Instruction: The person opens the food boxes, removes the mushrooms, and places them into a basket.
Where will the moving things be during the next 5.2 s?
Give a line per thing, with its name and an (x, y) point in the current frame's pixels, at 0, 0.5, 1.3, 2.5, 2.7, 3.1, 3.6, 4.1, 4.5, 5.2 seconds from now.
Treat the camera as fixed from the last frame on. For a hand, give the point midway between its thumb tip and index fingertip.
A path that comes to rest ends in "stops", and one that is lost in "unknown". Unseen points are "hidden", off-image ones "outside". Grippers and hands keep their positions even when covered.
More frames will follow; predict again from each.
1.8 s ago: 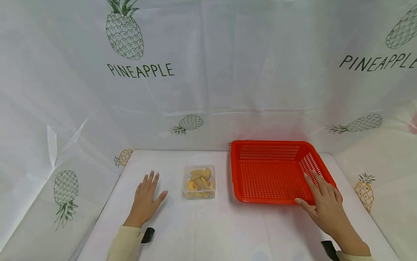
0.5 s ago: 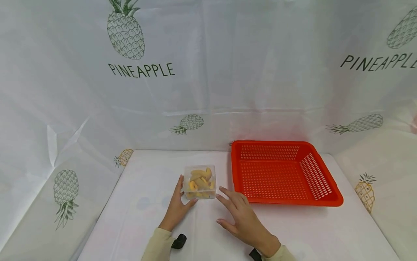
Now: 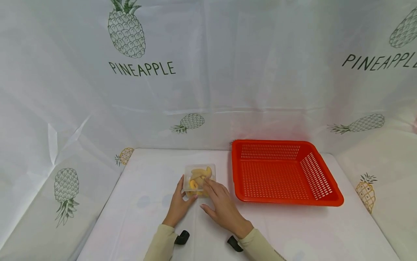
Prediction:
right hand: (201, 198) (197, 189) (198, 188) (200, 187) (200, 187) (200, 188) (200, 186) (197, 182) (201, 173) (207, 163)

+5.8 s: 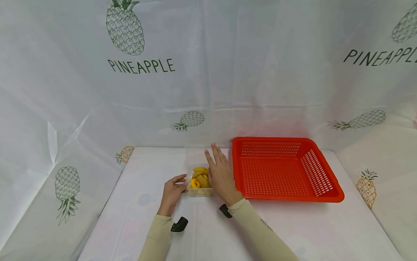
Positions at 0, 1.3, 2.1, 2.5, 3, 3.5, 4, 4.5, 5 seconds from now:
small yellow mushroom with round flat cap: hidden hidden (193, 183) (192, 180) (196, 178) (228, 173) (249, 165) (254, 160) (251, 159)
right hand: (208, 160) (193, 184) (193, 185) (191, 180) (200, 181) (233, 178) (255, 171) (260, 165) (257, 162)

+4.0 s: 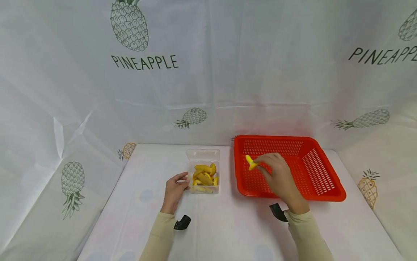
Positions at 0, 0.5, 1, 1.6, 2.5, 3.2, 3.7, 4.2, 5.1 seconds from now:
small yellow mushroom with round flat cap: (251, 163) (256, 158) (254, 157) (251, 158) (248, 178) stops
right hand: (257, 169) (262, 163) (259, 161) (256, 161) (248, 166) (212, 176) (202, 174) (202, 174) (194, 182)

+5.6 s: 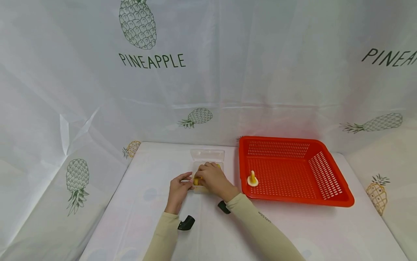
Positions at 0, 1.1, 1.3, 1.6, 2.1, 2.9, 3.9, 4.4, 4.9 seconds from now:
stubby brownish-yellow mushroom: (199, 181) (201, 180) (201, 179) (201, 176) (221, 166) (258, 160) (268, 165) stops
right hand: (197, 182) (202, 185) (203, 184) (205, 179) (227, 170) (264, 164) (270, 166) (255, 169) (222, 177)

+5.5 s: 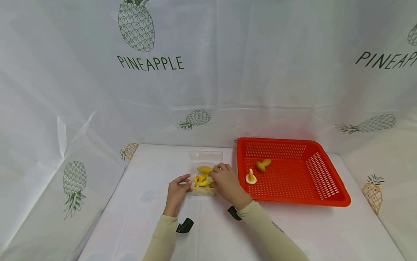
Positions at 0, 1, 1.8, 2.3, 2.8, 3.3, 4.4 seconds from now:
curved yellow trumpet mushroom: (206, 181) (205, 180) (241, 171) (259, 176) (262, 181) (264, 187) (285, 168)
right hand: (211, 182) (209, 177) (248, 171) (266, 175) (269, 180) (268, 181) (229, 184)

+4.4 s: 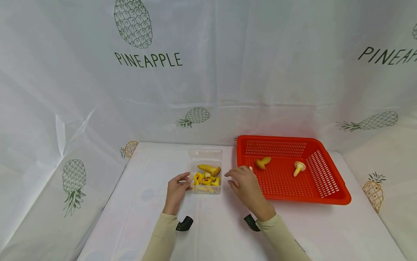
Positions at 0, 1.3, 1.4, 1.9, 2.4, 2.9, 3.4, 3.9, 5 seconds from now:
long thick brownish-yellow mushroom: (209, 169) (207, 169) (208, 168) (209, 170) (240, 169) (260, 174) (260, 177) (259, 188) (259, 188)
right hand: (228, 182) (214, 174) (214, 174) (215, 180) (247, 182) (270, 188) (271, 190) (270, 188) (221, 185)

